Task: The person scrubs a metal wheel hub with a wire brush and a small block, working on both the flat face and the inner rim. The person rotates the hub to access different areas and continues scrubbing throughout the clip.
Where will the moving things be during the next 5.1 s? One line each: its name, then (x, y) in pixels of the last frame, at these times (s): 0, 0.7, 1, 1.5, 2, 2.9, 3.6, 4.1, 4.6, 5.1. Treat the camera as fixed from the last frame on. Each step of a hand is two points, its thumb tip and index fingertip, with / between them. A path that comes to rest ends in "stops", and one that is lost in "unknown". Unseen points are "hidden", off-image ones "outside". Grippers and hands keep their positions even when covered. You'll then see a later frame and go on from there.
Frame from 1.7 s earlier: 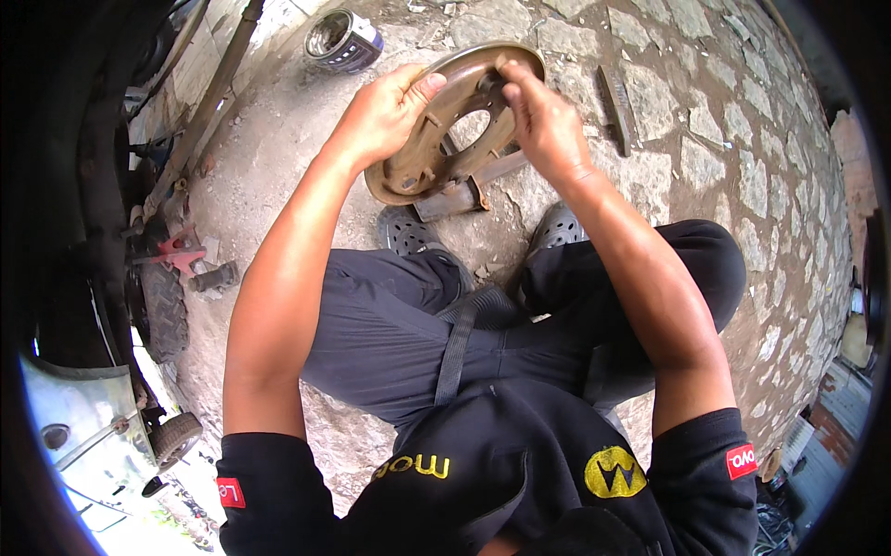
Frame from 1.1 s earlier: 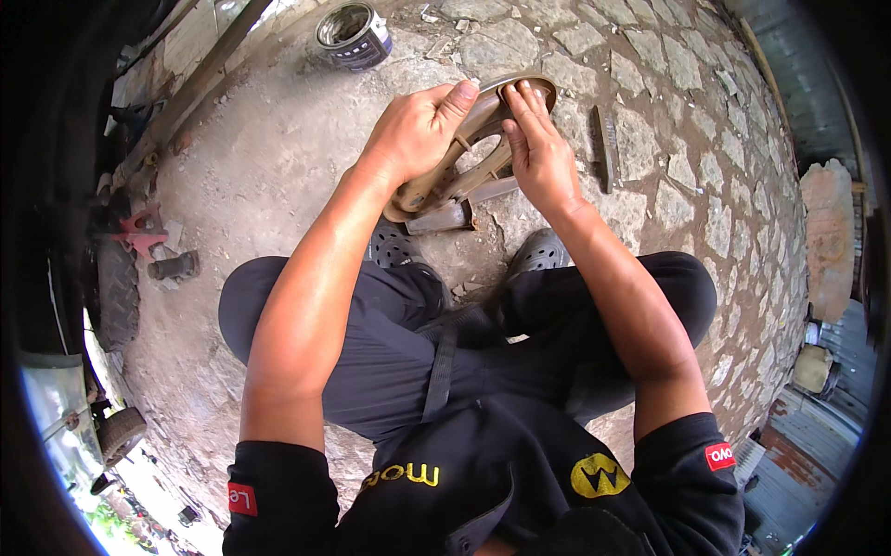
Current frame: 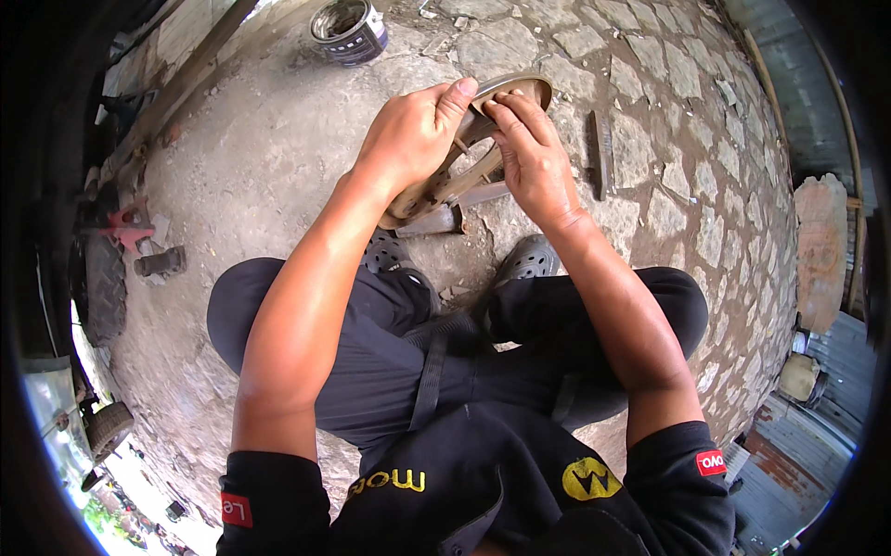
small brown sanding block: (483, 104) (491, 88) (469, 101) (490, 92) (499, 88) hidden (492, 92) (501, 85) (511, 86) hidden
left hand: (477, 80)/(461, 103) (455, 76)/(450, 101) (457, 75)/(450, 101) (463, 74)/(454, 102) (463, 72)/(454, 102) (463, 74)/(456, 100) (463, 72)/(455, 99) (457, 71)/(450, 96) (463, 72)/(452, 96) (456, 74)/(442, 103)
right hand: (502, 129)/(499, 99) (493, 123)/(490, 91) (487, 127)/(480, 98) (495, 126)/(489, 93) (502, 122)/(496, 89) (490, 137)/(481, 102) (496, 132)/(490, 93) (516, 115)/(509, 84) (514, 114)/(514, 87) (495, 136)/(490, 92)

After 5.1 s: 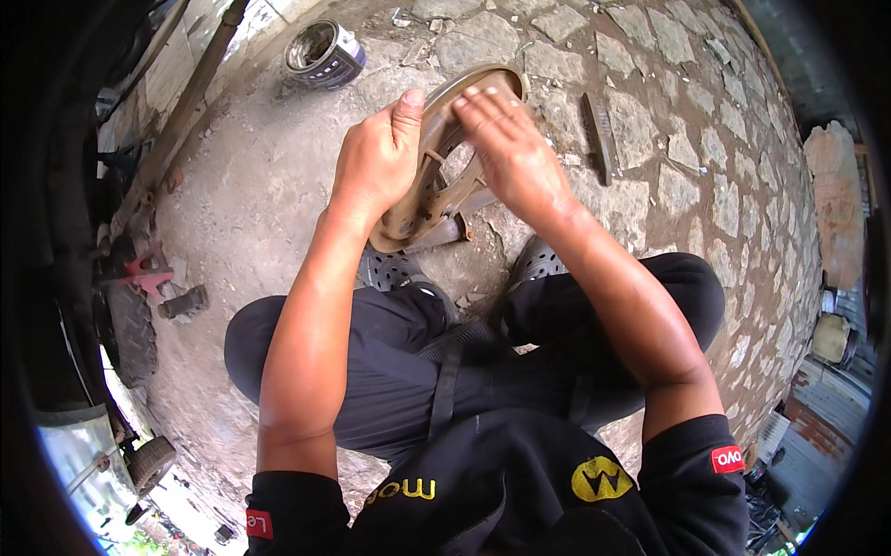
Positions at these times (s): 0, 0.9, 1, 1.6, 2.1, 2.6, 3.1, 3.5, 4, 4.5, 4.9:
small brown sanding block: hidden hidden hidden hidden (423, 137) (442, 121) (463, 105) (461, 112) (458, 108) (451, 114) hidden
left hand: (419, 92)/(416, 120) (422, 95)/(420, 123) (422, 101)/(420, 128) (420, 90)/(416, 121) (396, 90)/(412, 113) (406, 91)/(408, 115) (412, 95)/(418, 120) (414, 95)/(423, 118) (418, 96)/(422, 125) (426, 95)/(424, 116) (418, 93)/(423, 125)
right hand: (475, 145)/(461, 101) (473, 156)/(451, 118) (463, 173)/(437, 137) (466, 145)/(451, 107) (469, 160)/(437, 126) (519, 91)/(517, 75) (475, 134)/(474, 102) (476, 135)/(466, 103) (483, 143)/(463, 104) (482, 149)/(448, 119) (477, 157)/(441, 130)

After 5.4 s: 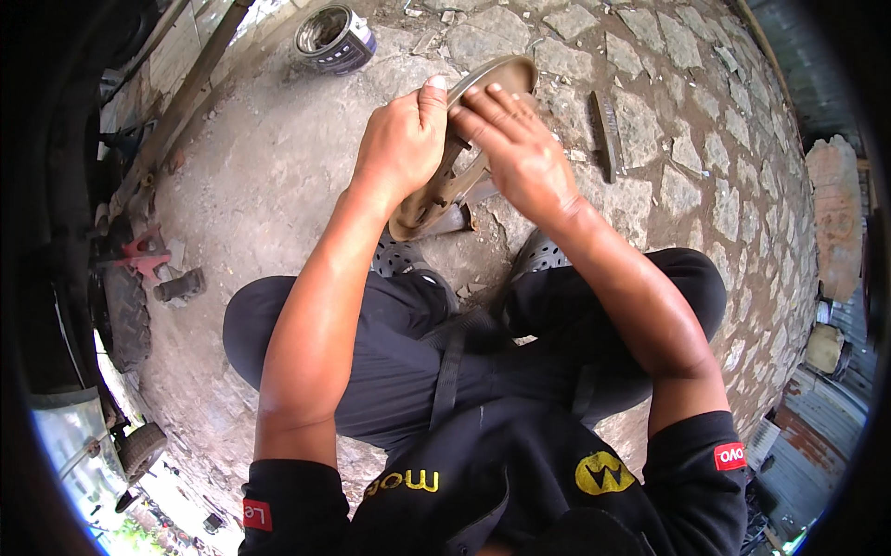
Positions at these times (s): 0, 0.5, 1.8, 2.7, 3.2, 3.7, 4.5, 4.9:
right hand: (497, 142)/(458, 112) (500, 136)/(462, 102) (518, 116)/(497, 80) (511, 121)/(480, 86) (506, 126)/(472, 91) (505, 126)/(473, 91) (491, 139)/(453, 108) (502, 126)/(471, 91)

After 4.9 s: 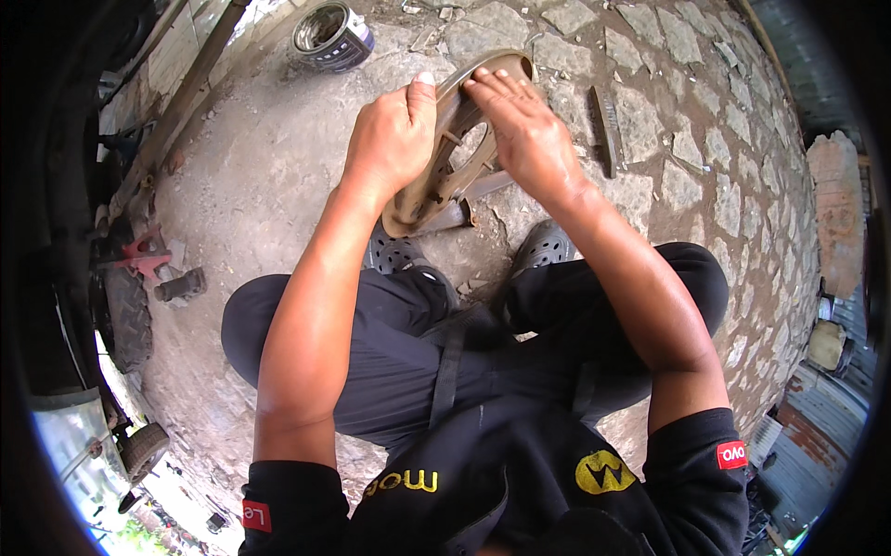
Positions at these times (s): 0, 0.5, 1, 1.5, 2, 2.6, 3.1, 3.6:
left hand: (432, 75)/(426, 99) (429, 75)/(424, 101) (429, 77)/(423, 105) (426, 77)/(422, 102) (424, 78)/(421, 111) (415, 77)/(420, 108) stops
right hand: (498, 122)/(467, 88) (503, 114)/(474, 77) (496, 124)/(465, 94) (495, 127)/(465, 95) (505, 113)/(480, 80) (488, 129)/(457, 95) (480, 139)/(446, 104) (483, 138)/(454, 94)

